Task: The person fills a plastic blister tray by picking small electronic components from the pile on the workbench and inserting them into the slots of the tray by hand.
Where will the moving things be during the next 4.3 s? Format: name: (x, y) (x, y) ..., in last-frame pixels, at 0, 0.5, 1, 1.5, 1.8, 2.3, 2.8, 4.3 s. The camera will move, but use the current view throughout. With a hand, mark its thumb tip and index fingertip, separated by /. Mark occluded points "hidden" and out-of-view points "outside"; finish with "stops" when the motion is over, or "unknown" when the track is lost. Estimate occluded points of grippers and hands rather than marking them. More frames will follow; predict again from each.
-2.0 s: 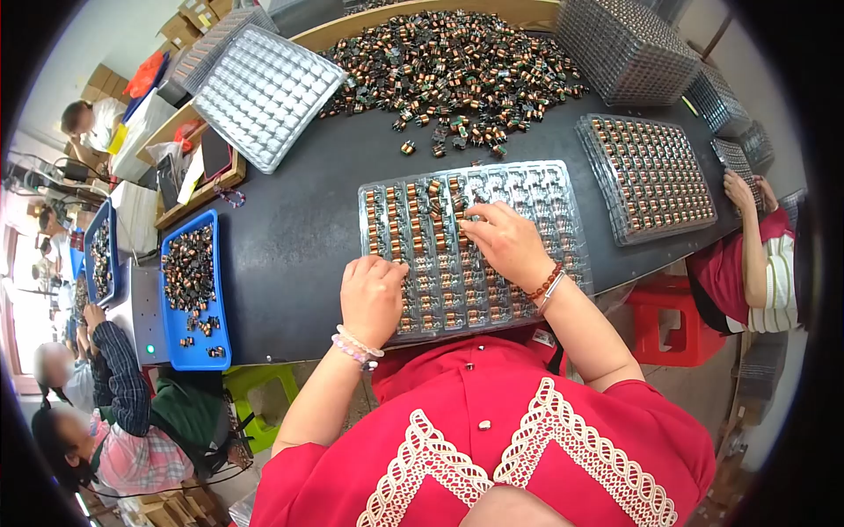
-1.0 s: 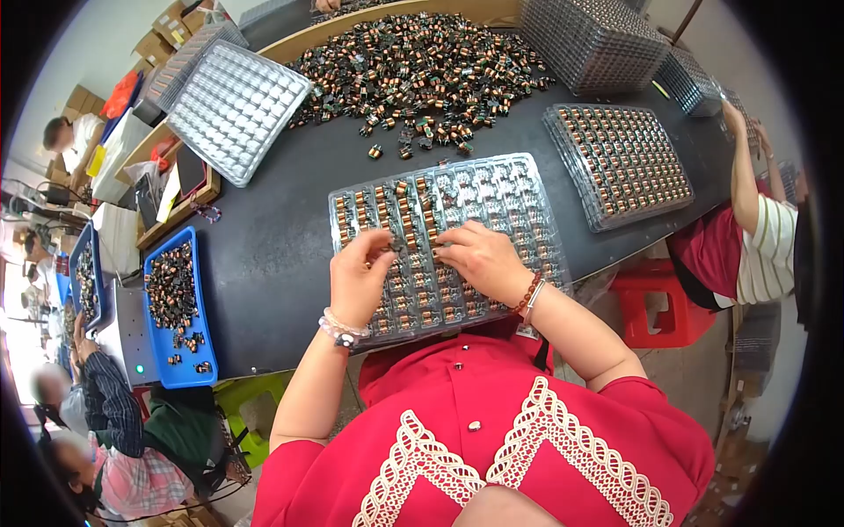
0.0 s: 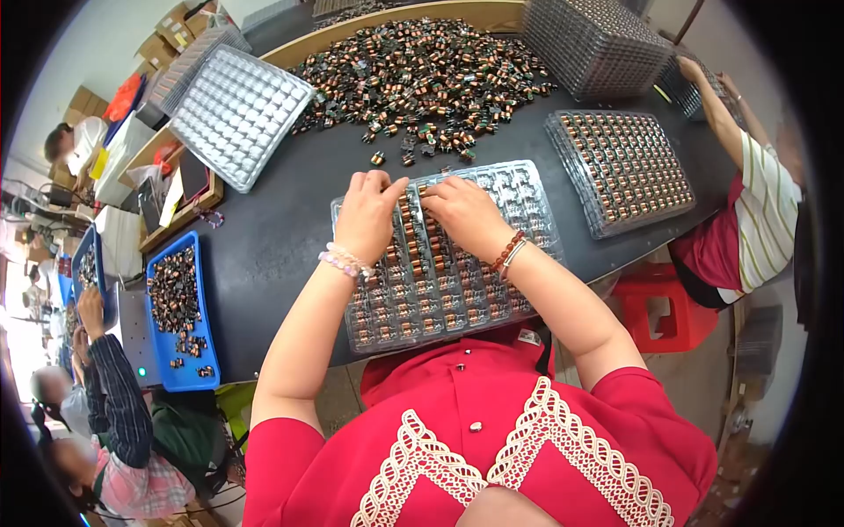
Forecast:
small copper coil component: (377, 158) (377, 158) (377, 158) (378, 155) (357, 212) (353, 296) (353, 293) hidden
left hand: (388, 203)/(403, 185) (380, 255)/(383, 244) (389, 266)/(388, 262) (381, 160)/(371, 150) (363, 222)/(359, 198) (355, 305)/(352, 296) (352, 296)/(348, 291) (446, 205)/(447, 187)
right hand: (432, 214)/(425, 202) (421, 232)/(426, 228) (432, 242)/(431, 230) (436, 252)/(422, 236) (440, 256)/(430, 243) (438, 253)/(439, 246) stops

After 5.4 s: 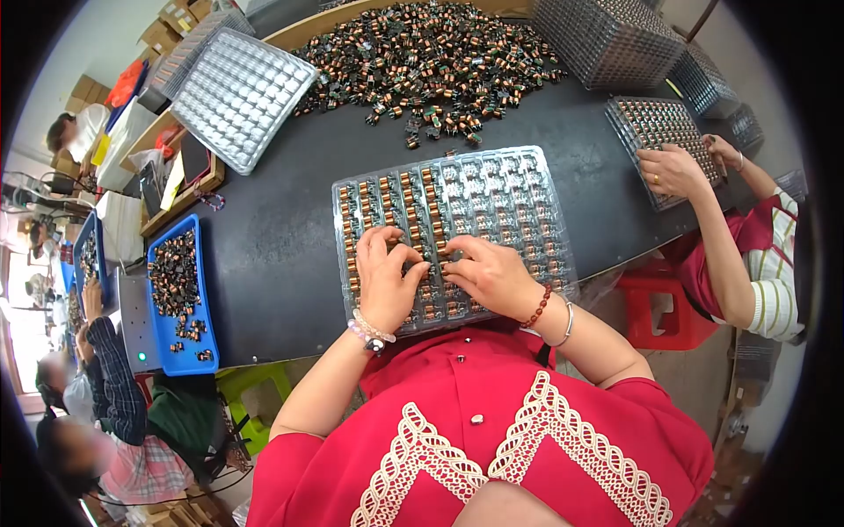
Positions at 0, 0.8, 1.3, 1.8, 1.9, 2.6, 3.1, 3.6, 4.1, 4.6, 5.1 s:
small copper coil component: hidden (467, 129) (438, 182) (421, 221) (421, 222) (424, 224) (429, 227) (437, 234) (404, 270) (398, 277) hidden
small copper coil component: hidden hidden hidden hidden hidden hidden (366, 104) (355, 132) (364, 274) (371, 283) hidden
left hand: (422, 267)/(413, 264) (421, 272)/(418, 263) (422, 271)/(423, 258) (420, 272)/(418, 255) (420, 275)/(418, 257) (426, 282)/(422, 273) (370, 111)/(362, 103) (359, 136)/(356, 130) (364, 279)/(362, 268) (373, 286)/(372, 279) (371, 295)/(372, 276)
right hand: (452, 280)/(450, 269) (472, 135)/(469, 124) (448, 187)/(441, 170) (434, 225)/(431, 219) (436, 225)/(432, 219) (432, 233)/(428, 224) (438, 236)/(431, 224) (446, 242)/(437, 230) (412, 282)/(403, 259) (401, 285)/(399, 272) (413, 296)/(402, 279)

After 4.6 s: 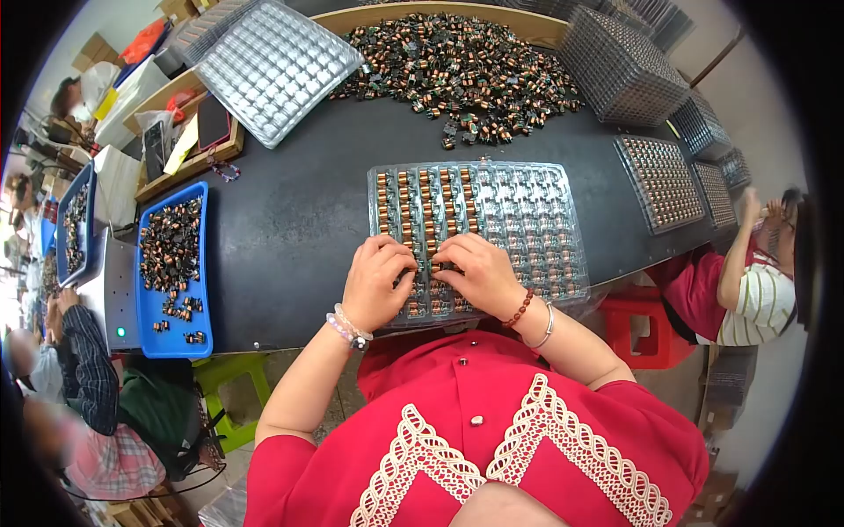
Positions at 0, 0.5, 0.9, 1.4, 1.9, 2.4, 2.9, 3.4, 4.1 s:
small copper coil component: hidden hidden (450, 143) (450, 143) (450, 143) (449, 136) (433, 194) (455, 262) hidden
small copper coil component: hidden hidden hidden hidden hidden (473, 125) (486, 219) (480, 230) hidden
left hand: (408, 273)/(410, 265) (408, 282)/(415, 261) (381, 273)/(370, 242) (382, 270)/(372, 239) (360, 232)/(357, 208) (447, 149)/(441, 132) (433, 201)/(432, 192) (459, 274)/(459, 266) (454, 130)/(445, 119)
right hand: (438, 274)/(440, 260) (450, 286)/(443, 267) (581, 256)/(588, 234) (582, 266)/(587, 246) (590, 256)/(594, 234) (481, 134)/(475, 123) (489, 226)/(483, 212) (486, 237)/(481, 219) (498, 245)/(491, 234)

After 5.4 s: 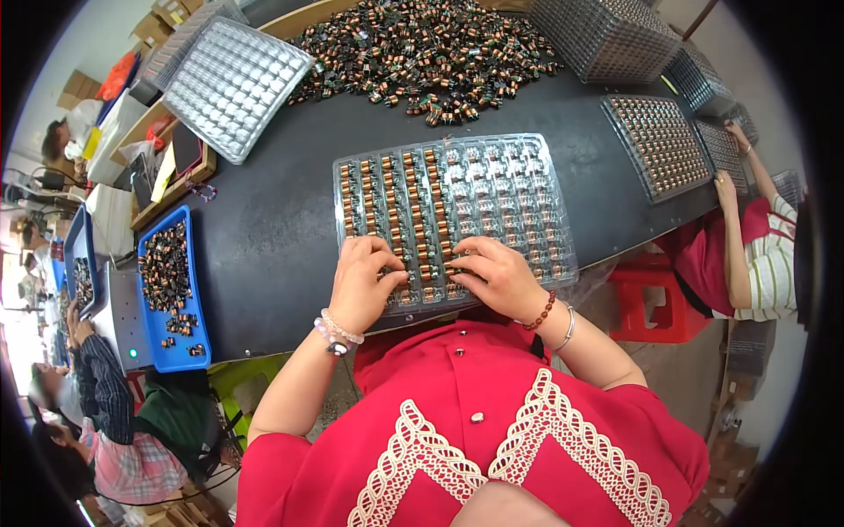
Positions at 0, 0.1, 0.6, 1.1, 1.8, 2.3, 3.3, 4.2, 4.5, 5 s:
small copper coil component: hidden hidden hidden (408, 112) (350, 263) (349, 279) hidden hidden hidden hidden
small copper coil component: hidden hidden hidden (441, 123) (392, 235) (382, 271) hidden hidden hidden hidden
handful of copper coil components: hidden hidden hidden hidden hidden hidden (437, 105) (447, 115) (408, 191) (409, 200)
left hand: (399, 279)/(396, 269) (399, 275)/(394, 265) (412, 135)/(403, 127) (410, 115)/(405, 111) (350, 271)/(350, 260) (349, 282)/(347, 275) (402, 133)/(394, 105) (439, 138)/(440, 105) (401, 218)/(402, 168) (352, 201)/(362, 197)
right hand: (458, 279)/(456, 264) (457, 278)/(456, 265) (459, 154)/(456, 142) (441, 143)/(449, 134) (410, 244)/(399, 234) (391, 279)/(384, 265) (471, 127)/(470, 100) (445, 126)/(445, 101) (414, 201)/(406, 165) (427, 226)/(421, 208)

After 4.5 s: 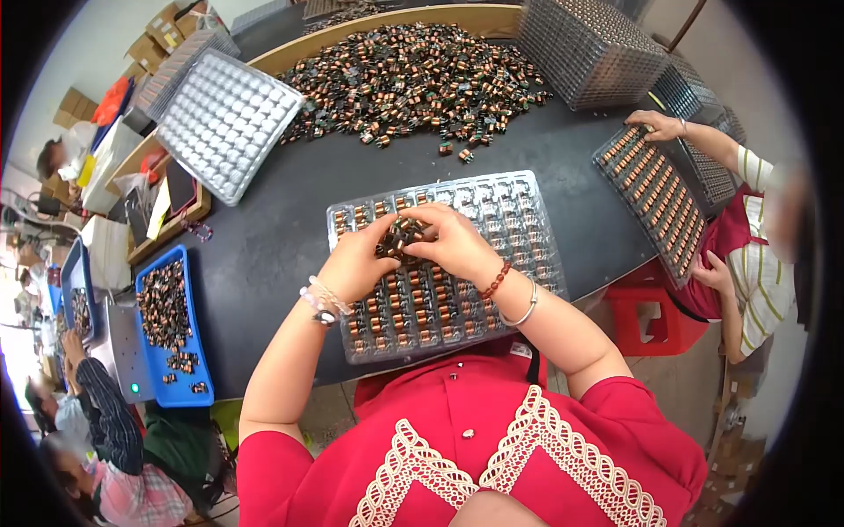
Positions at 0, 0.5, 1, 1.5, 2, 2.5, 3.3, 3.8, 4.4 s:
left hand: (396, 265)/(396, 216) (348, 251)/(357, 246) (346, 321)/(342, 298) (353, 347)/(349, 344) (357, 304)/(355, 290) (386, 269)/(387, 249) (382, 268)/(370, 249) (360, 265)/(374, 263) (391, 301)/(390, 279)
right hand: (408, 248)/(400, 213) (422, 275)/(416, 258) (427, 300)/(423, 288) (423, 295)/(413, 287) (428, 306)/(422, 292) (437, 302)/(428, 289) (435, 303)/(429, 291) (451, 309)/(443, 298) (458, 339)/(453, 333)

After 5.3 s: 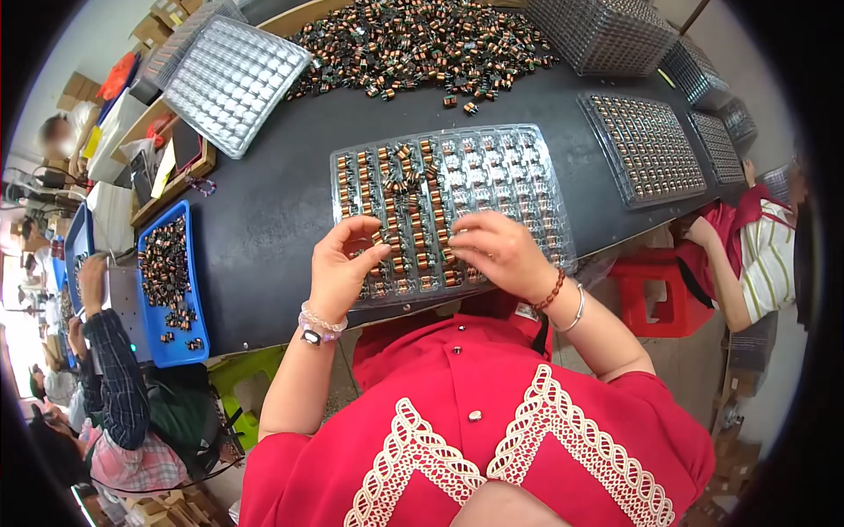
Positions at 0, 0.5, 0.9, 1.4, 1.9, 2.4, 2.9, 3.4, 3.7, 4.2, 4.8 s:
left hand: (386, 249)/(379, 224) (382, 266)/(374, 245) (427, 289)/(426, 271) (428, 291)/(430, 280) (429, 290)/(429, 282) (418, 261)/(416, 253) (376, 192)/(377, 169) (376, 198)/(372, 180) (361, 262)/(360, 239) (369, 294)/(372, 284) (373, 298)/(378, 292)
right hand: (460, 257)/(455, 248) (453, 262)/(450, 249) (456, 263)/(451, 252) (457, 260)/(452, 251) (456, 250)/(451, 246) (446, 190)/(434, 164) (432, 183)/(425, 167) (430, 202)/(425, 187) (422, 253)/(416, 233) (422, 260)/(414, 249) (425, 275)/(420, 267)

